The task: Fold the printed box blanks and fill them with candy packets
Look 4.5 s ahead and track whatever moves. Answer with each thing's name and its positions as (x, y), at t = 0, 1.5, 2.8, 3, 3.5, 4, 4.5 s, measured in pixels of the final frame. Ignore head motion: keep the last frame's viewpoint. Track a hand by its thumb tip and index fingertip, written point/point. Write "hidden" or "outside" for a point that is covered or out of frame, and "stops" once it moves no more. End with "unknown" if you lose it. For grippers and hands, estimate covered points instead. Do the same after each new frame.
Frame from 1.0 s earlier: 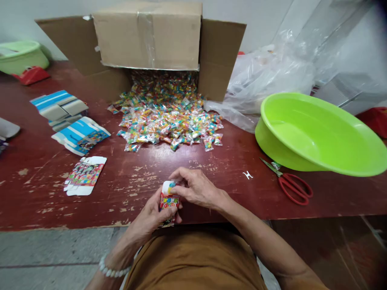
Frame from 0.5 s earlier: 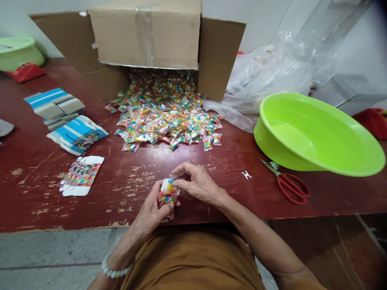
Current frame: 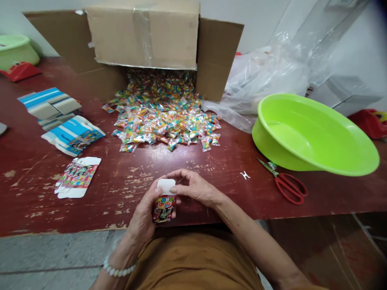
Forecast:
colorful printed candy box: (79, 176) (79, 176) (154, 213) (151, 207) (162, 193) (161, 206) (155, 210)
left hand: (166, 187)/(170, 178) (64, 227)/(69, 216) (155, 223)/(175, 213) (165, 210)/(168, 209) (163, 195)/(153, 182) (156, 192)/(154, 190) (151, 185)/(165, 188)
right hand: (169, 189)/(166, 177) (165, 194)/(164, 187) (154, 185)/(149, 183) (158, 185)/(157, 170) (163, 181)/(164, 180) (161, 184)/(165, 187) (156, 190)/(159, 193)

